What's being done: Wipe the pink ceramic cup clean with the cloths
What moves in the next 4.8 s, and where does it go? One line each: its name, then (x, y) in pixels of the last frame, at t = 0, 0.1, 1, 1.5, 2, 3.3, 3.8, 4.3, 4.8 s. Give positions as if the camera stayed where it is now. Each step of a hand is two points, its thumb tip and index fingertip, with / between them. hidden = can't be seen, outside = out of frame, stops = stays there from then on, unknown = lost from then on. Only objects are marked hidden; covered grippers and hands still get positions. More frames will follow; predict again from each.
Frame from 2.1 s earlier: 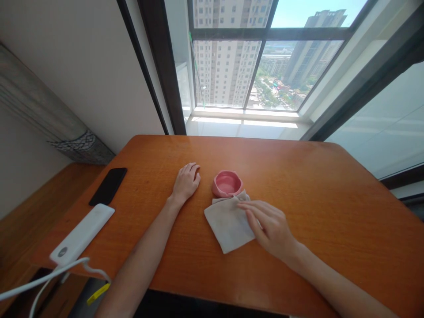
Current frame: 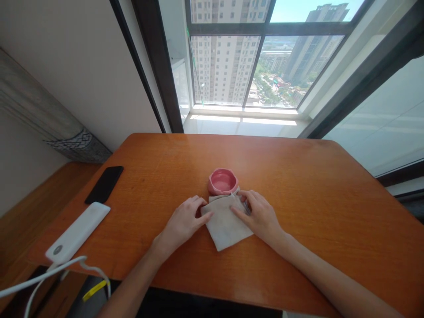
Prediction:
pink faceted ceramic cup: (223, 182) (223, 182) (223, 182) (222, 184) hidden (213, 186) (203, 185) (203, 183) (209, 191)
folded white cloth: (228, 221) (227, 227) (226, 240) (276, 199) (221, 181) (228, 190) (216, 199) (220, 198) (227, 200)
left hand: (210, 213)/(204, 215) (208, 221)/(205, 221) (208, 197)/(210, 195) (224, 195)/(216, 164) (225, 194)/(223, 182) (220, 200)/(217, 173) (201, 187)/(207, 167) (202, 195)/(198, 161) (213, 217)/(211, 181)
right hand: (233, 207)/(237, 202) (233, 215)/(238, 212) (222, 291)/(215, 247) (291, 185)/(284, 190) (228, 200)/(214, 187) (221, 172)/(215, 178) (217, 207)/(217, 212) (209, 205)/(205, 205) (220, 181)/(211, 179)

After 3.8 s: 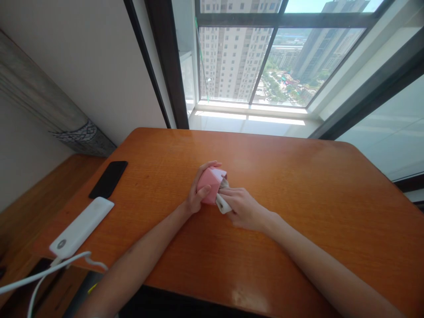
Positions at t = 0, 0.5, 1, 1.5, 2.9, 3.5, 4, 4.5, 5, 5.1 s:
pink faceted ceramic cup: (211, 185) (212, 183) (218, 191) (211, 193) (215, 194) (215, 191) (217, 191) (213, 192) (215, 191) (216, 188)
folded white cloth: (223, 200) (228, 199) (236, 201) (229, 204) (234, 206) (227, 209) (237, 204) (231, 202) (232, 204) (236, 196)
left hand: (210, 187)/(215, 165) (210, 195)/(207, 159) (220, 218)/(221, 181) (205, 219)/(211, 177) (215, 220)/(214, 183) (212, 217)/(210, 175) (213, 220)/(214, 177) (207, 217)/(211, 175) (209, 217)/(208, 172) (212, 216)/(210, 170)
right hand: (225, 208)/(225, 214) (217, 205)/(213, 205) (230, 181)/(219, 179) (219, 212)/(225, 218) (223, 199)/(219, 198) (214, 212)/(221, 217) (224, 193)/(219, 184) (210, 217)/(217, 212) (214, 211)/(225, 215) (214, 207)/(226, 207)

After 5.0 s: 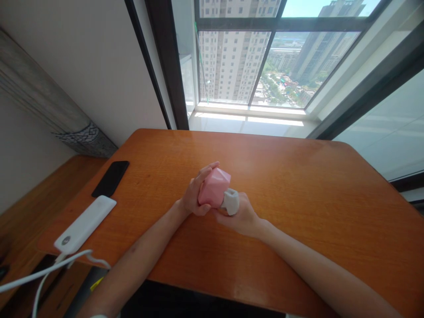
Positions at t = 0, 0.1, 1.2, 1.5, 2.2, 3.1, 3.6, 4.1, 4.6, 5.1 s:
folded white cloth: (231, 201) (234, 193) (227, 208) (238, 194) (231, 203) (238, 202) (229, 209) (241, 199) (231, 206) (242, 191)
left hand: (209, 213)/(208, 170) (212, 212)/(210, 168) (208, 214)/(216, 174) (211, 213)/(212, 168) (205, 213)/(214, 174) (214, 219)/(217, 176) (211, 219)/(215, 176) (218, 219)/(221, 180) (208, 218)/(215, 179) (212, 216)/(212, 171)
right hand: (214, 208)/(224, 212) (213, 204)/(225, 205) (212, 211)/(219, 215) (217, 202)/(228, 202) (210, 215)/(222, 216) (221, 189)/(222, 190) (214, 211)/(220, 214) (227, 184)/(222, 185) (211, 220)/(220, 216) (220, 193)/(229, 198)

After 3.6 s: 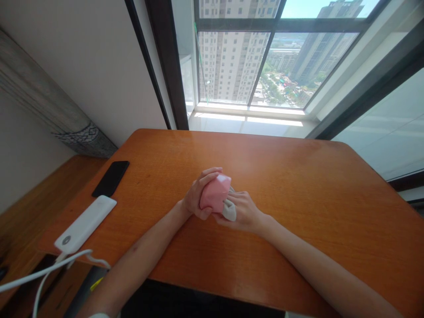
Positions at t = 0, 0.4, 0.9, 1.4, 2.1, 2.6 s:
pink faceted ceramic cup: (215, 193) (221, 191) (214, 194) (221, 185) (214, 191) (218, 185)
folded white cloth: (229, 208) (241, 198) (231, 205) (241, 190) (232, 201) (237, 191)
left hand: (211, 218)/(215, 176) (218, 218)/(221, 179) (208, 217)/(215, 179) (212, 216)/(212, 171) (210, 214)/(214, 177) (212, 210)/(210, 169)
right hand: (214, 210)/(220, 213) (226, 183)/(222, 184) (211, 219)/(220, 216) (220, 193)/(229, 197) (212, 213)/(223, 214) (217, 199)/(225, 199)

